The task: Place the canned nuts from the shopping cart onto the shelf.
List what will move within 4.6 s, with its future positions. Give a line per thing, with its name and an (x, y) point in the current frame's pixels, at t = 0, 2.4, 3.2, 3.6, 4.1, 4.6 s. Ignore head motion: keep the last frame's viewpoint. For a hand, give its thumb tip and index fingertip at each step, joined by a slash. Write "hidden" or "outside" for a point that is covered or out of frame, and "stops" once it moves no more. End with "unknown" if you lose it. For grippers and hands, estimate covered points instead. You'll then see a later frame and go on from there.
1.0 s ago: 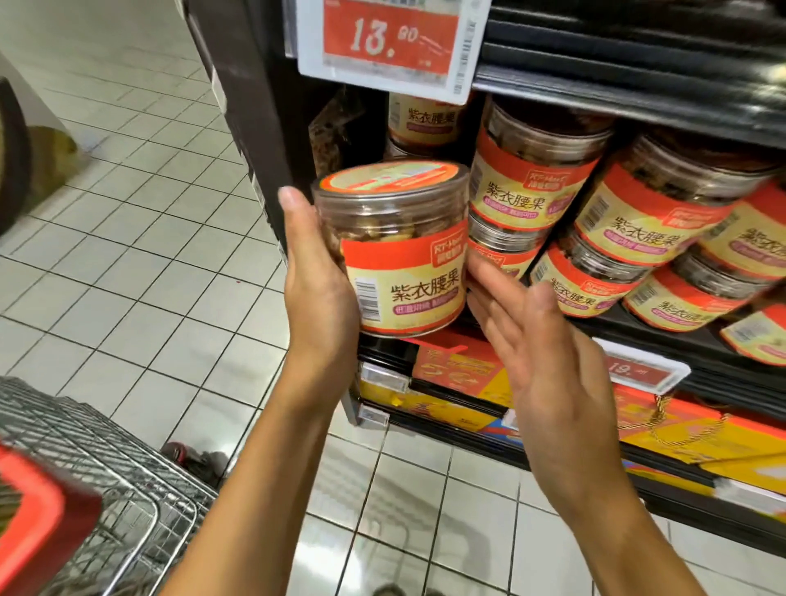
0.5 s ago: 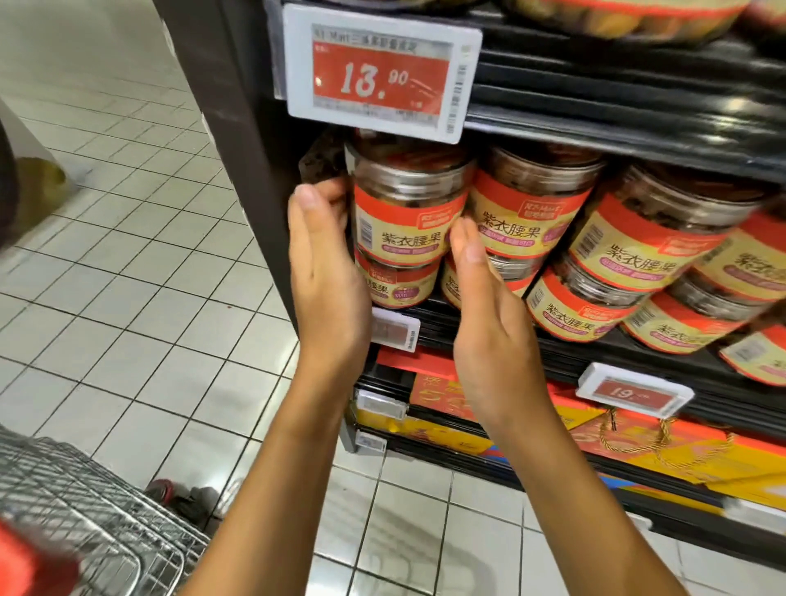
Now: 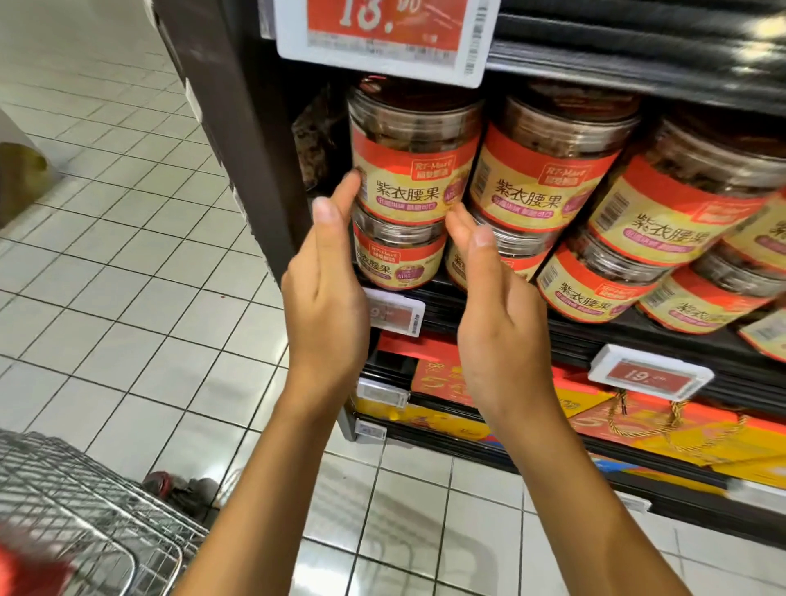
left hand: (318, 207)/(359, 175) outside outside outside outside outside
right hand: (473, 239)/(438, 208) outside outside outside outside outside

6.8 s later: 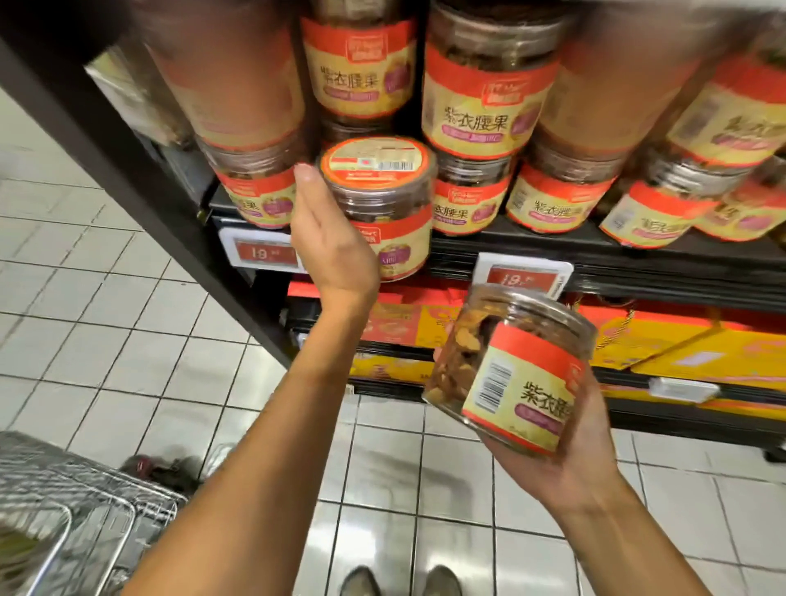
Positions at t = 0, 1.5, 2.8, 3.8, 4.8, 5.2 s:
cashew jar with red and yellow label: (512, 369) (429, 295) (359, 91) (353, 82) stops
cashew jar with red and yellow label: (381, 209) (359, 180) stops
left hand: (314, 180)/(323, 166) (333, 205)/(387, 218) (275, 122)/(290, 77) outside/(65, 502) unknown
right hand: (565, 339)/(510, 337) (496, 215)/(416, 223) (441, 60)/(367, 113) (212, 374)/(149, 413) unknown

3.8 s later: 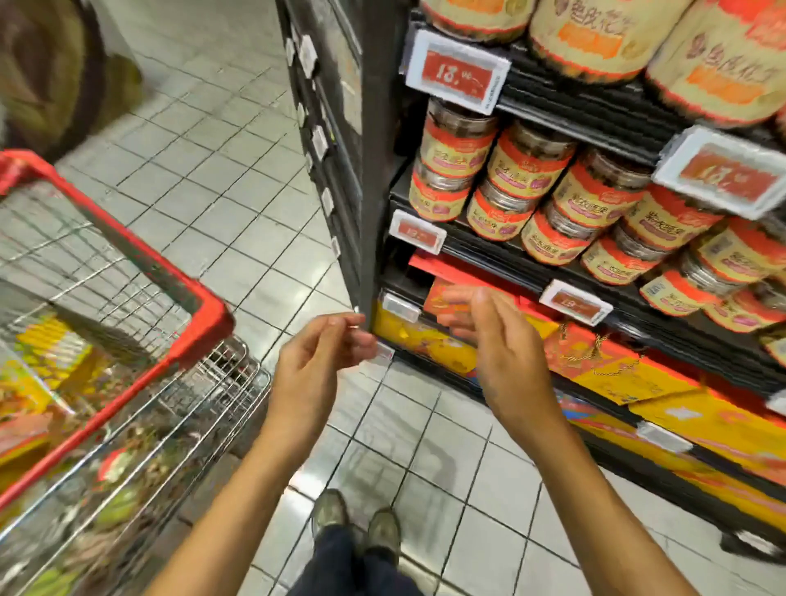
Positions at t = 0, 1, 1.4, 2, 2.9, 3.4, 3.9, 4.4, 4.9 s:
cashew jar with red and yellow label: hidden outside outside outside (54, 449) outside outside outside outside
cashew jar with red and yellow label: hidden (108, 535) (108, 535) (108, 535) (103, 537) outside outside outside (605, 502)
left hand: (337, 320)/(368, 324) outside unknown
right hand: (476, 290)/(440, 297) outside unknown

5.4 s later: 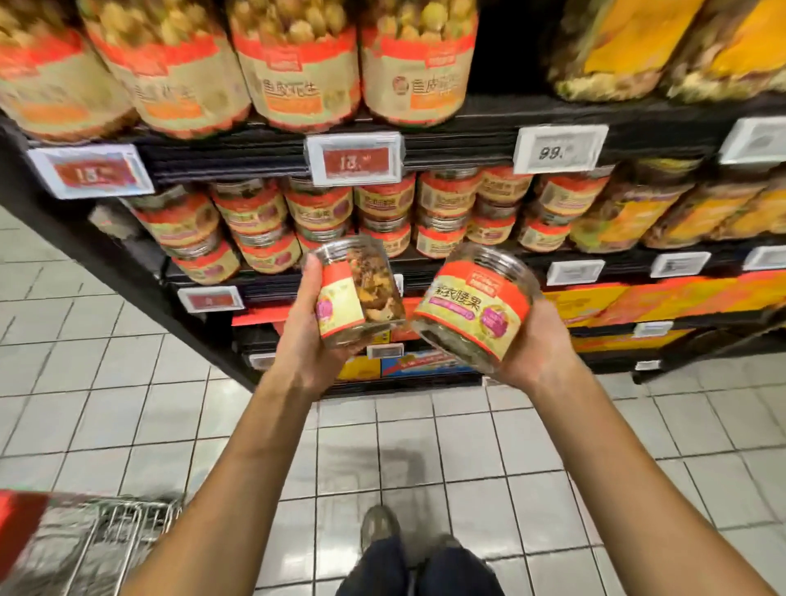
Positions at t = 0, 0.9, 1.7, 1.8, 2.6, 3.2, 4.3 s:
cashew jar with red and yellow label: (474, 307) (483, 295) (482, 281) (477, 276) (388, 249) (393, 211) (388, 215)
cashew jar with red and yellow label: (355, 290) (389, 249) (387, 232) (386, 228) (391, 247) stops
left hand: (321, 259)/(377, 269) (411, 237)/(362, 226) (412, 297)/(401, 264) (413, 291)/(402, 260) (390, 242)/(347, 229) (354, 224)/(356, 195) (196, 502)/(224, 477)
right hand: (500, 276)/(455, 281) (503, 266)/(468, 273) (503, 257)/(464, 266) (502, 252)/(461, 261) (464, 255)/(417, 257) (452, 184)/(415, 195) (353, 366)/(334, 380)

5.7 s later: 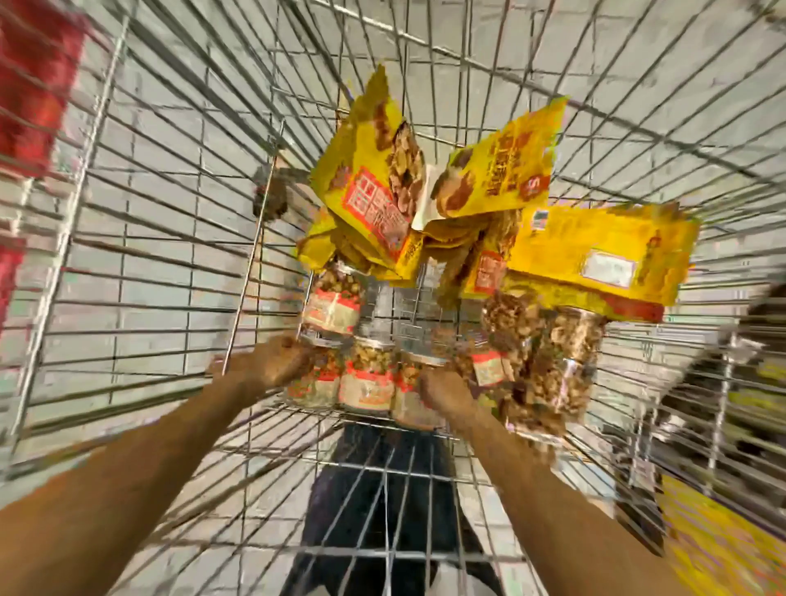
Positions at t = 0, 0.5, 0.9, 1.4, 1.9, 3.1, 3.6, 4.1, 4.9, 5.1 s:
peanut jar with silver lid: (368, 375) (373, 380) (384, 361) (403, 327) (402, 348) outside hidden hidden hidden hidden
peanut jar with silver lid: (334, 301) (334, 301) (334, 301) (334, 301) (341, 294) outside hidden hidden hidden hidden

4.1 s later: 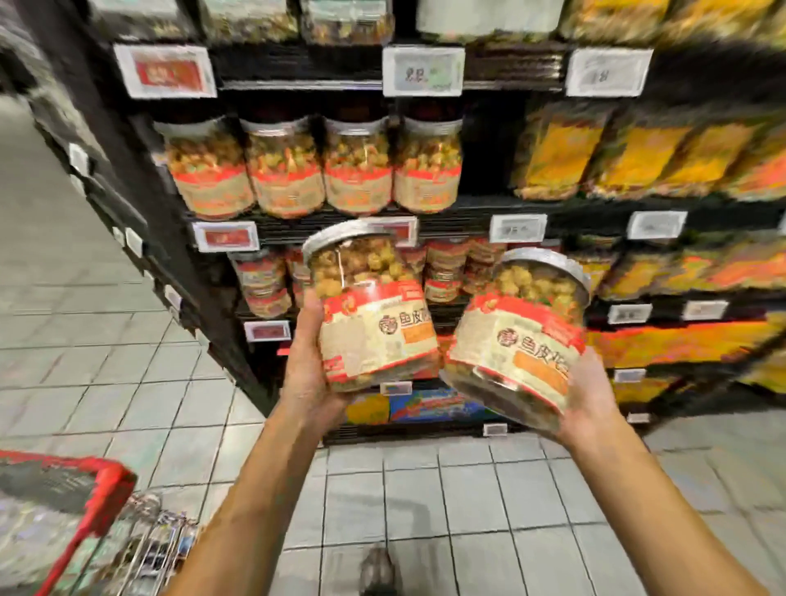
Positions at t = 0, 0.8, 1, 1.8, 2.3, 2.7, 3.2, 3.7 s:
peanut jar with silver lid: (518, 338) (605, 226) (603, 224) (582, 221) (529, 210) (454, 203) (440, 169) (430, 161)
peanut jar with silver lid: (370, 305) (495, 171) (498, 172) (496, 156) (496, 149) stops
left hand: (328, 290)/(385, 286) (502, 153)/(460, 162) (535, 155)/(453, 160) (515, 217)/(506, 189) (489, 178)/(492, 198) (452, 184)/(418, 189) (448, 164)/(398, 166) (428, 207)/(415, 183)
right hand: (532, 312)/(498, 319) (629, 203)/(587, 207) (624, 203)/(602, 205) (601, 201)/(591, 203) (564, 172)/(521, 186) (531, 186)/(496, 184) (475, 213)/(463, 194) (463, 198)/(452, 187)

